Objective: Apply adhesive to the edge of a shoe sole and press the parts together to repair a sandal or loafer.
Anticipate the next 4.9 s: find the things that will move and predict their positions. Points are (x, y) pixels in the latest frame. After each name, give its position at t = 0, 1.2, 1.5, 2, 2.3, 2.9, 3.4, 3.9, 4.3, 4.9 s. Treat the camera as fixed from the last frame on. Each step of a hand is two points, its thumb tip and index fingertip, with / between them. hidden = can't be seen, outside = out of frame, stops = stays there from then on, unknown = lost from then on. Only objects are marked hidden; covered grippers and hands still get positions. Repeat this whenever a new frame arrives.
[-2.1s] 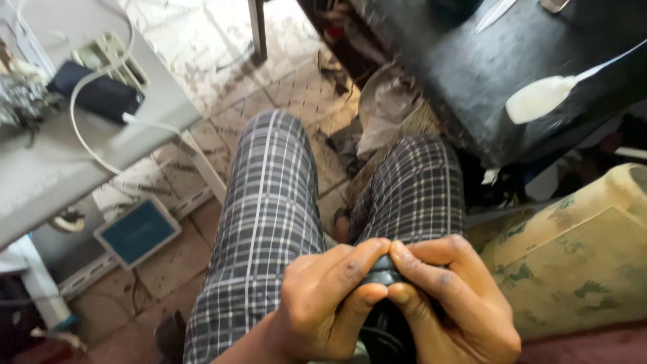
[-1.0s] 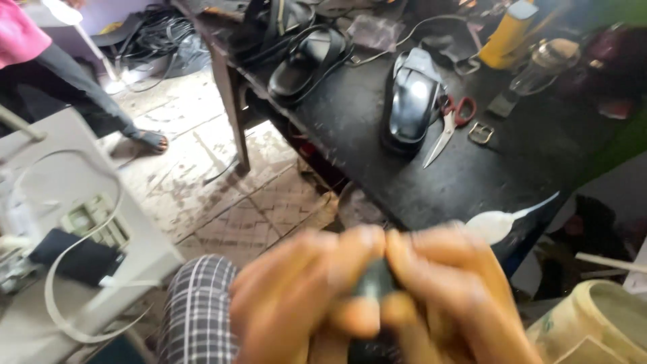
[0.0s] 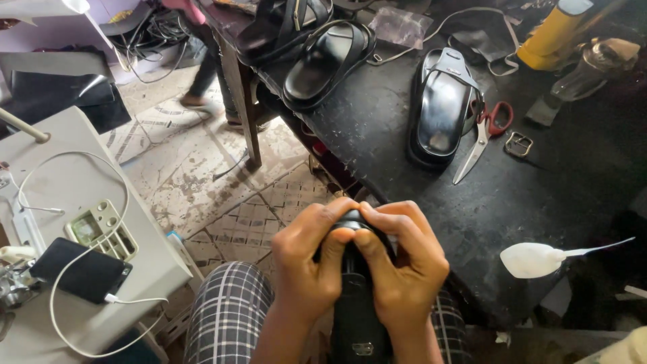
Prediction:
left hand: (358, 223)/(354, 202) (361, 233)/(351, 212) (360, 234)/(348, 213) (361, 235)/(348, 215) (361, 234)/(349, 213) (362, 234)/(347, 214) (363, 236)/(349, 218) (363, 237)/(349, 217) (362, 237)/(349, 217) (372, 240)/(357, 218)
right hand: (357, 230)/(364, 212) (361, 238)/(363, 224) (360, 239)/(363, 223) (360, 239)/(364, 225) (360, 238)/(364, 224) (360, 239)/(364, 225) (361, 240)/(367, 227) (360, 241)/(366, 227) (360, 239)/(364, 227) (370, 244)/(378, 233)

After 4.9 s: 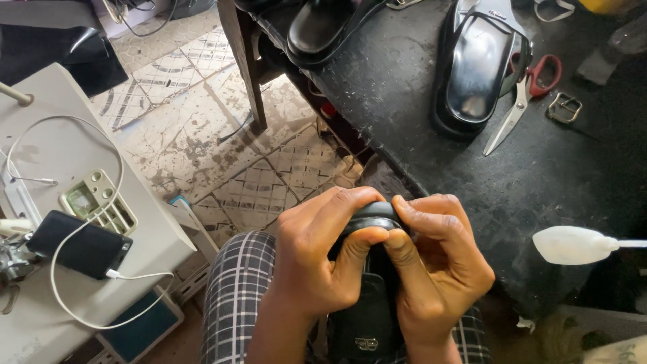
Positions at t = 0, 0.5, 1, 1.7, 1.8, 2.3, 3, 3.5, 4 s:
black sandal with metal emblem: (372, 289) (372, 288) (371, 287) (369, 288) (369, 288) (369, 286) (368, 287) (369, 299) outside
left hand: (394, 225)/(374, 196) (391, 224)/(375, 190) (387, 217)/(381, 185) (380, 214)/(379, 184) (381, 213)/(379, 183) (382, 211)/(386, 183) (381, 213)/(383, 187) (383, 219)/(382, 196) (451, 309)/(454, 269)
right hand: (389, 227)/(398, 214) (387, 225)/(394, 214) (388, 223)/(395, 207) (385, 221)/(391, 208) (384, 220)/(389, 214) (384, 218)/(388, 208) (385, 219)/(386, 211) (387, 222)/(391, 217) (449, 295)/(456, 286)

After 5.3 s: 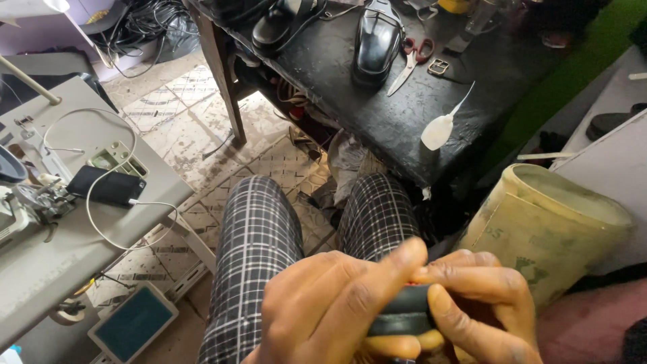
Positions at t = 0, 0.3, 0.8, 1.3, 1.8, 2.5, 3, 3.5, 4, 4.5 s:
black sandal with metal emblem: (398, 315) (425, 344) (419, 338) (404, 333) (412, 339) (371, 314) (363, 319) (347, 311) stops
left hand: (429, 333)/(405, 245) (445, 306)/(410, 300) (438, 307)/(414, 293) (430, 315)/(401, 291) (425, 319)/(397, 302) (385, 317)/(372, 264) (373, 296)/(362, 251) (343, 250)/(337, 230) (347, 246)/(343, 229) (345, 241)/(343, 217)
right hand: (417, 335)/(437, 299) (449, 323)/(462, 297) (441, 318)/(457, 303) (432, 318)/(445, 302) (447, 305)/(452, 308) (378, 314)/(398, 287) (368, 296)/(384, 278) (357, 269)/(360, 237) (358, 266)/(364, 239) (357, 260)/(367, 242)

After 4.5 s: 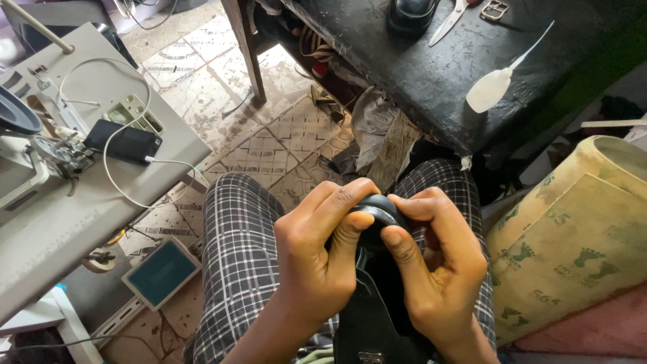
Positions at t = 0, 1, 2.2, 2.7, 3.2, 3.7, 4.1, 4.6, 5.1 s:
black sandal with metal emblem: (374, 281) (376, 263) (380, 249) (377, 248) stops
white glue bottle with long nozzle: (489, 89) (489, 89) (493, 100) (451, 223) (475, 247) (461, 247) stops
left hand: (373, 206)/(370, 179) (381, 217)/(380, 195) (351, 188)/(356, 184) (345, 188)/(352, 184) (346, 194)/(354, 184) stops
right hand: (385, 228)/(396, 209) (406, 201)/(407, 184) (470, 90)/(486, 86) (438, 221)/(455, 203) (463, 243)/(472, 231) (453, 242)/(466, 234) (451, 245)/(466, 233) (450, 241)/(471, 230) (452, 245)/(473, 237)

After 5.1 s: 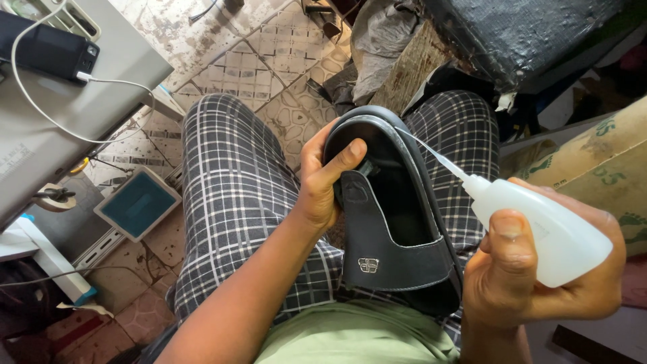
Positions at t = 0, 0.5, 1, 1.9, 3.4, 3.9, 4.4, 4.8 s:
white glue bottle with long nozzle: (539, 230) (532, 226) (533, 227) (537, 226) hidden (544, 234) (575, 245) (579, 230)
right hand: (512, 215)/(536, 203) (507, 211)/(531, 196) (506, 214)/(530, 199) (424, 336)/(436, 325) unknown

